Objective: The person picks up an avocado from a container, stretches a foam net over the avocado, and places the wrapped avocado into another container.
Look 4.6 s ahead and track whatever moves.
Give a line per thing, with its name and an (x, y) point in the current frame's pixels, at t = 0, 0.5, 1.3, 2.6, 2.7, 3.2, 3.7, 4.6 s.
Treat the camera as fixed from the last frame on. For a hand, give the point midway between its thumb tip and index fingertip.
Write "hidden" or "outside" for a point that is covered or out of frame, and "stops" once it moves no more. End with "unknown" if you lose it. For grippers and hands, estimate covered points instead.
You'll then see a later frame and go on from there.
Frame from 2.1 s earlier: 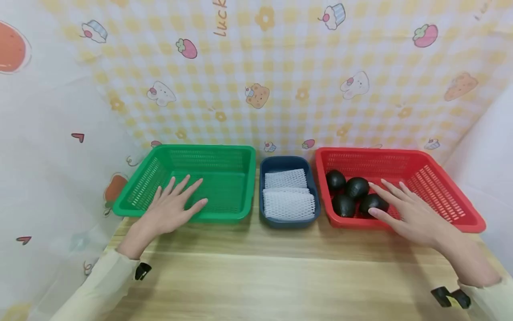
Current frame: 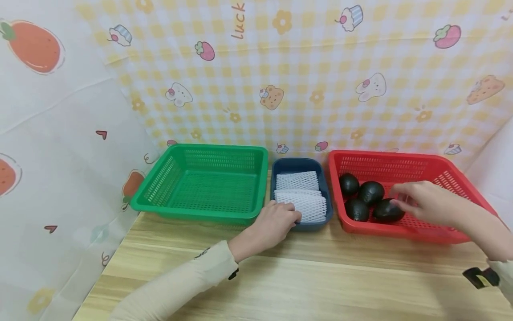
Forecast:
dark green avocado: (387, 211) (387, 211) (387, 211) (386, 210) (386, 210) (386, 210) (390, 202) (381, 194)
right hand: (390, 208) (390, 204) (391, 210) (387, 212) (387, 212) (387, 212) (391, 204) (381, 197)

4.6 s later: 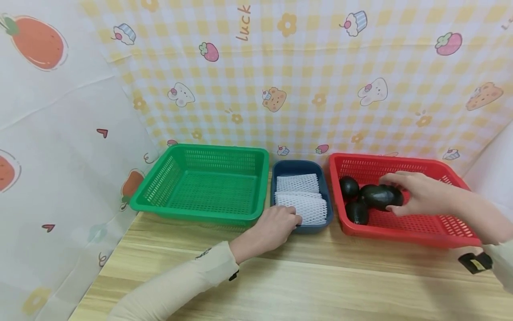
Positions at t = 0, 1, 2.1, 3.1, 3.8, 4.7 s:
dark green avocado: (383, 197) (367, 209) (348, 224) (322, 253) (313, 258) (310, 257)
right hand: (382, 200) (366, 214) (344, 228) (320, 257) (311, 261) (307, 260)

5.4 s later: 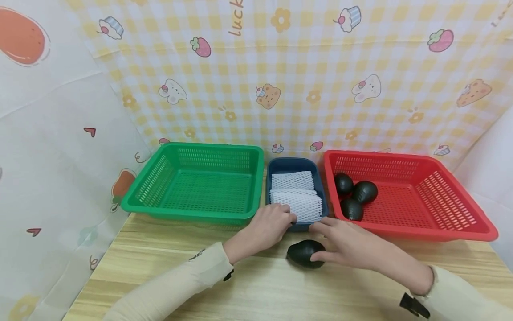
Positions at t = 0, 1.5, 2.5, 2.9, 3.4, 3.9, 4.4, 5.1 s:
white foam net sleeve: (297, 207) (298, 207) (302, 208) (302, 201) (298, 195) (301, 198) (296, 197) (287, 204)
left hand: (289, 225) (293, 223) (289, 204) (287, 195) (282, 191) (281, 200) (274, 190) (263, 176)
right hand: (308, 248) (306, 257) (306, 257) (308, 249) (324, 205) (324, 195) (323, 201) (306, 242)

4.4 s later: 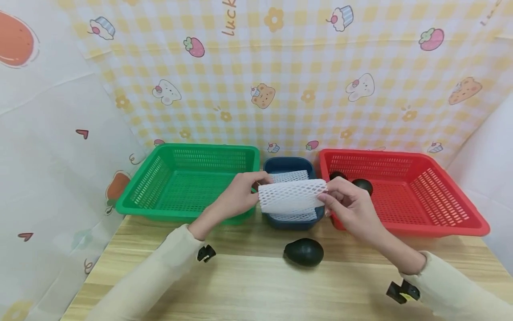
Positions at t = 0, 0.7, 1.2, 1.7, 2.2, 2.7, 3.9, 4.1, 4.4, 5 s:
dark green avocado: (304, 252) (304, 252) (304, 252) (304, 252) (304, 252) (304, 252) (315, 243) (320, 234) (330, 221) (338, 206)
white foam net sleeve: (292, 196) (283, 204) (289, 207) (281, 203) stops
left hand: (269, 189) (259, 176) (261, 191) (255, 193) stops
right hand: (318, 200) (302, 241) (313, 228) (314, 234) (307, 257) (303, 259) (314, 248) (318, 240) (330, 227) (339, 212)

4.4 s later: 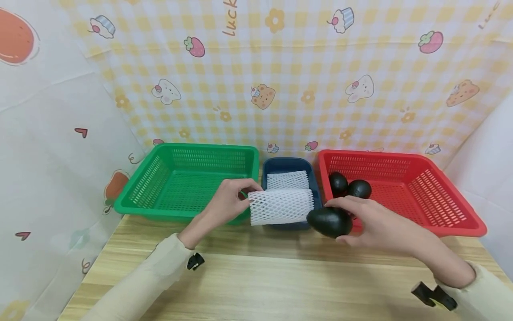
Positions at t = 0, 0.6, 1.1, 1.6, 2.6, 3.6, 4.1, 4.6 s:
dark green avocado: (329, 221) (338, 207) (334, 206) (329, 207) (321, 209) (319, 210) stops
white foam net sleeve: (280, 207) (281, 206) (282, 206) (285, 206) (286, 208) (286, 209) (289, 207) (295, 208)
left hand: (255, 197) (254, 195) (256, 194) (259, 194) (259, 195) (259, 195) (285, 200) (298, 207)
right hand: (329, 227) (339, 212) (334, 212) (325, 210) (313, 211) (311, 212) stops

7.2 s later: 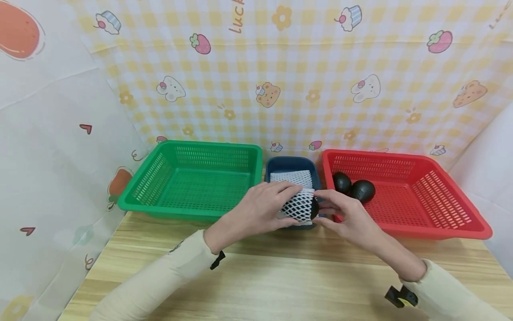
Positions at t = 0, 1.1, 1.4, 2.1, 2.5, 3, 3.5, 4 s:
right hand: (311, 211) (308, 211) (306, 212) (314, 201) (299, 205) (295, 206) stops

